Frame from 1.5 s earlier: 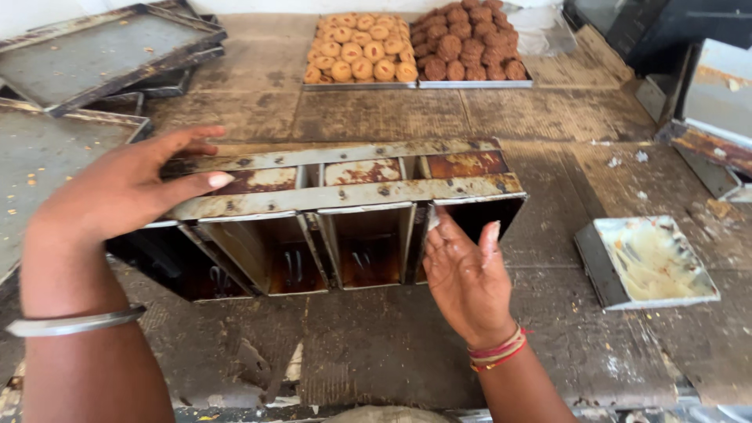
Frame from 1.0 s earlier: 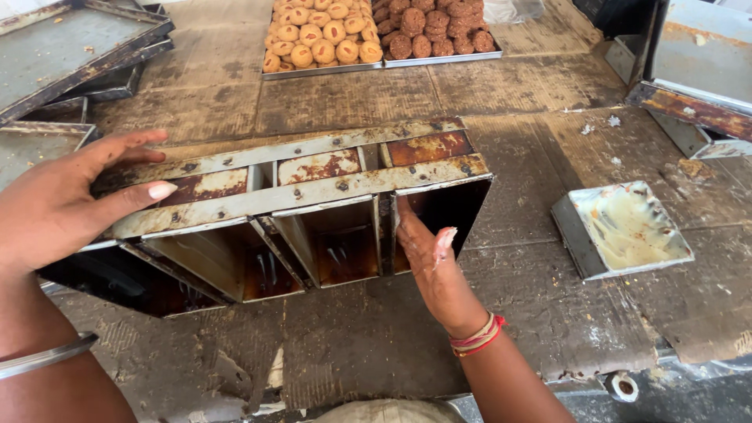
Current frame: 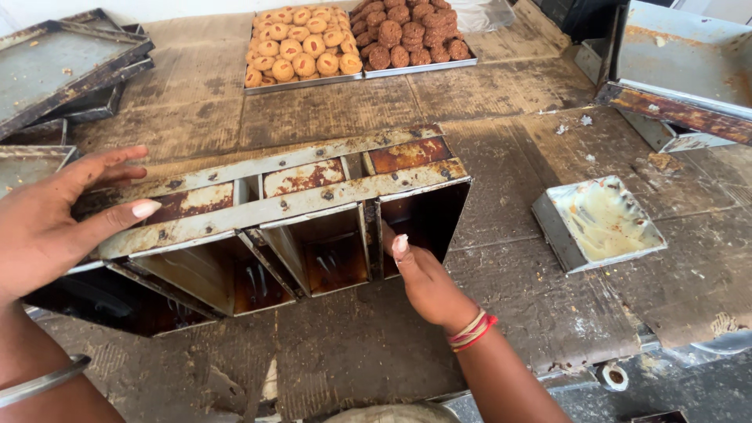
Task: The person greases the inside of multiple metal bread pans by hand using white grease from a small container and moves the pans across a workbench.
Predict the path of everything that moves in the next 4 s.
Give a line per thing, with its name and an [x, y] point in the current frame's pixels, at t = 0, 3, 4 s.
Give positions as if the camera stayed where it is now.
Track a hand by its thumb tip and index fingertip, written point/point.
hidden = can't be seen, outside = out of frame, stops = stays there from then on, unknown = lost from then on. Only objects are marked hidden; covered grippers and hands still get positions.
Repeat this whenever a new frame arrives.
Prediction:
left hand: [153, 208]/[140, 150] [164, 202]/[149, 159] [175, 249]/[172, 145]
right hand: [396, 240]/[374, 224] [614, 265]/[589, 239] [460, 284]/[413, 236]

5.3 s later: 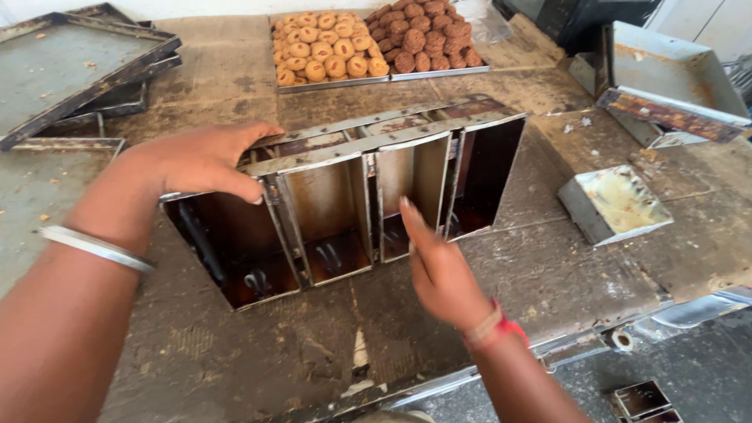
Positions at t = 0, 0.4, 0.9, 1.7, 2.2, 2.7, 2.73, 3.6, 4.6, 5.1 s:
four-compartment metal bread pan: [362, 194] [359, 187] [352, 186] [342, 191] stops
left hand: [260, 201]/[283, 128] [261, 192]/[283, 121] [263, 198]/[278, 134] [256, 202]/[262, 134] [259, 206]/[259, 141] [255, 197]/[260, 132] [255, 197]/[261, 134] [257, 195]/[262, 133] [257, 203]/[258, 134] [259, 217]/[256, 142]
right hand: [420, 254]/[406, 205] [393, 216]/[391, 186] [409, 164]/[403, 150] [534, 296]/[550, 295] [539, 292]/[547, 291] [530, 302]/[537, 292] [529, 302]/[537, 294] [538, 296]/[517, 292] [542, 315]/[544, 327] [567, 294]/[554, 325]

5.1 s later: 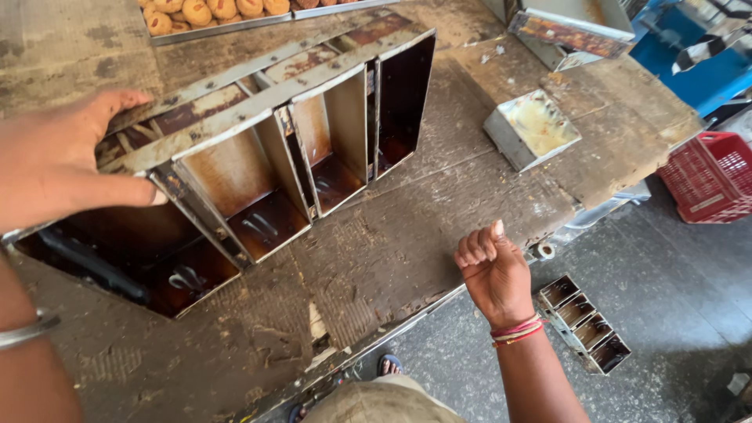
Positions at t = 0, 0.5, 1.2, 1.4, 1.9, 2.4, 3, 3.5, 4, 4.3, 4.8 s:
four-compartment metal bread pan: [264, 159] [273, 170] [258, 163] [259, 181] [287, 144] [293, 143] [291, 142] [281, 150] [260, 159] stops
left hand: [159, 203]/[131, 110] [171, 216]/[145, 114] [140, 222]/[126, 123] [147, 228]/[141, 126] [147, 183]/[164, 90] [164, 184]/[160, 87] [164, 183]/[154, 86] [168, 186]/[153, 77] [170, 203]/[142, 84] [171, 207]/[145, 89] [165, 218]/[144, 92]
right hand: [501, 223]/[493, 254] [548, 182]/[544, 158] [557, 165]/[534, 152] [551, 165]/[533, 147] [402, 237]/[365, 202] [245, 183]/[215, 133] [248, 160]/[240, 153] [174, 298]/[126, 235] [154, 278]/[135, 259] [158, 268]/[129, 245] [360, 279]/[382, 290]

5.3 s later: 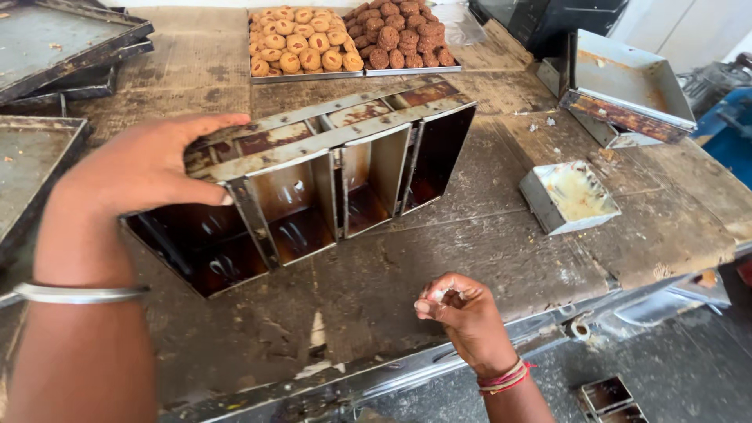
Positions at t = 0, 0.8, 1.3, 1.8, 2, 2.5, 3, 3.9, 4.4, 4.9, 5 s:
four-compartment metal bread pan: [323, 176] [316, 164] [283, 111] [197, 140] [263, 185] [328, 215] [328, 215] [279, 189] [291, 186] [299, 185] [300, 186]
left hand: [234, 203]/[248, 121] [181, 223]/[120, 184] [97, 67]/[67, 62] [361, 108]/[343, 86] [421, 155]/[414, 135] [536, 247]/[545, 224] [252, 164]/[231, 149] [209, 157]/[188, 139] [214, 156]/[187, 133] [219, 152]/[195, 131] [218, 153]/[195, 132]
right hand: [428, 306]/[436, 301] [466, 232]/[473, 264] [481, 236]/[465, 274] [477, 291]/[478, 305] [503, 284]/[500, 300] [496, 308]/[507, 333] [392, 314]/[405, 341] [51, 337]/[78, 274] [79, 344]/[122, 282] [198, 289]/[229, 280] [205, 239]/[223, 214]

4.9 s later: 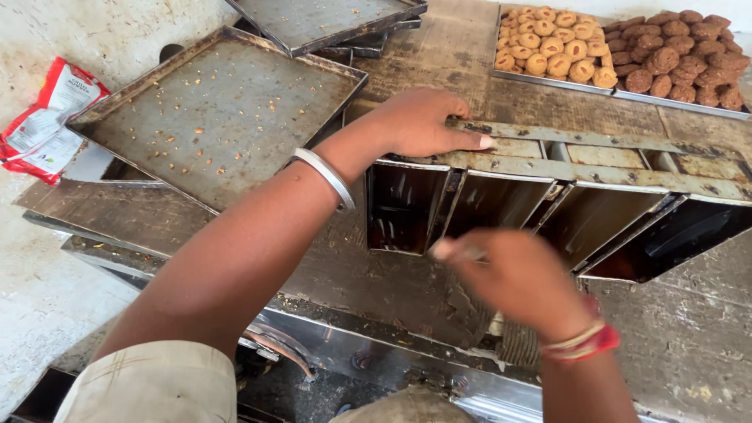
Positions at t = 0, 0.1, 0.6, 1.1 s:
right hand: [436, 251]/[447, 253] [456, 215]/[468, 199] [450, 221]/[462, 175] [429, 228]/[453, 187]

